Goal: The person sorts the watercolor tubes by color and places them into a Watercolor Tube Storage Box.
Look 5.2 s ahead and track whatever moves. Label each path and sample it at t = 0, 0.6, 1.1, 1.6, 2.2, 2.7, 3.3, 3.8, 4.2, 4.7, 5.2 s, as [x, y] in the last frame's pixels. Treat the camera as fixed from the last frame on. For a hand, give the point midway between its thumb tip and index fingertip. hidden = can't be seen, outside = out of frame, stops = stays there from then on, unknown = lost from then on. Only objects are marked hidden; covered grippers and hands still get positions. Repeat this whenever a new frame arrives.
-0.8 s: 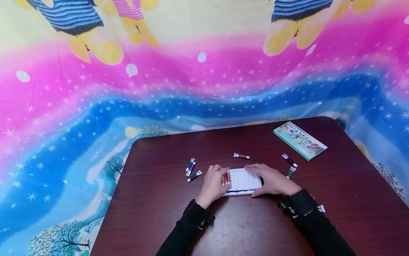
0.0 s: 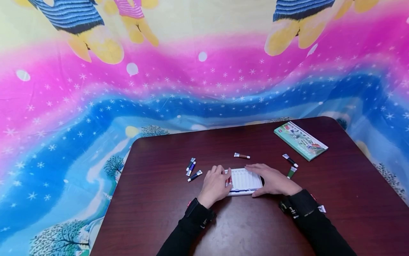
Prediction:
violet-blue paint tube: [191, 169] [191, 169] [191, 169] [195, 169] [196, 168] [200, 159] [206, 159] [207, 161] [208, 161] [230, 176] [232, 178]
left hand: [232, 177] [224, 182] [219, 180] [193, 171] [194, 171] [202, 159] [208, 160] [209, 161] [210, 162] [233, 176] [236, 179]

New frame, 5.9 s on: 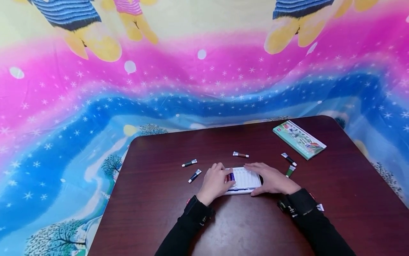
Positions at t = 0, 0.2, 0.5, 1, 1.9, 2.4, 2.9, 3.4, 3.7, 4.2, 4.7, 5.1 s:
dark navy paint tube: [195, 176] [195, 176] [197, 173] [197, 170] [196, 156] [192, 161] [194, 157] [202, 160] [204, 162] [205, 163] [224, 173] [237, 175]
left hand: [234, 176] [224, 171] [200, 175] [197, 171] [194, 154] [193, 154] [201, 155] [208, 158] [211, 161] [212, 161] [232, 170] [243, 172]

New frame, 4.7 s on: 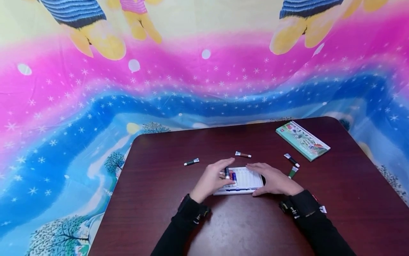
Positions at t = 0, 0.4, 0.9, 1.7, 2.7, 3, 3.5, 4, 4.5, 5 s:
dark navy paint tube: [227, 173] [240, 175] [238, 178] hidden [237, 179] stops
left hand: [235, 170] [245, 172] [244, 173] [244, 171] [240, 179] [241, 179] [241, 178] [225, 182] stops
right hand: [249, 180] [250, 180] [250, 181] [250, 181] [250, 181] [250, 180] [250, 180] [250, 180] [271, 164] [307, 193]

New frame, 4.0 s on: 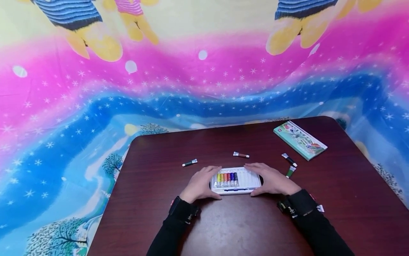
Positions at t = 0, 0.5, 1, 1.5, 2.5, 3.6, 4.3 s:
dark brown paint tube: [319, 208] [319, 208] [319, 208] [303, 203] [269, 163] [268, 162] [267, 165]
right hand: [248, 180] [268, 164] [305, 193] [303, 204] [267, 161] [266, 163] [282, 155]

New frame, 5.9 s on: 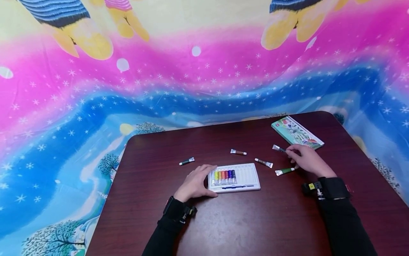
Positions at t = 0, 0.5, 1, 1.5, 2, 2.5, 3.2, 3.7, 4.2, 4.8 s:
left hand: [218, 180] [218, 180] [218, 180] [218, 180] [218, 180] [218, 180] [219, 180] [218, 180] [218, 180] [196, 161]
right hand: [287, 153] [286, 150] [287, 148] [289, 144] [289, 139] [286, 140] [283, 143] [285, 150] [252, 168] [246, 178]

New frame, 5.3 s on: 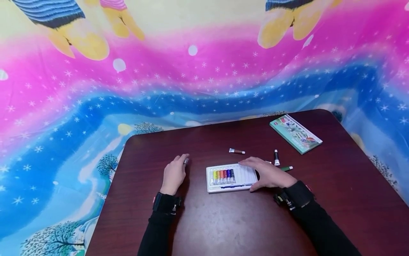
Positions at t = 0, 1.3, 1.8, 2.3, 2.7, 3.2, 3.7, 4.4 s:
dark green paint tube: [186, 161] [186, 150] [178, 148] [186, 150] [190, 153] [193, 154] [217, 166] [234, 173]
left hand: [187, 160] [187, 153] [183, 150] [189, 147] [194, 151] [197, 153] [221, 168] [237, 173]

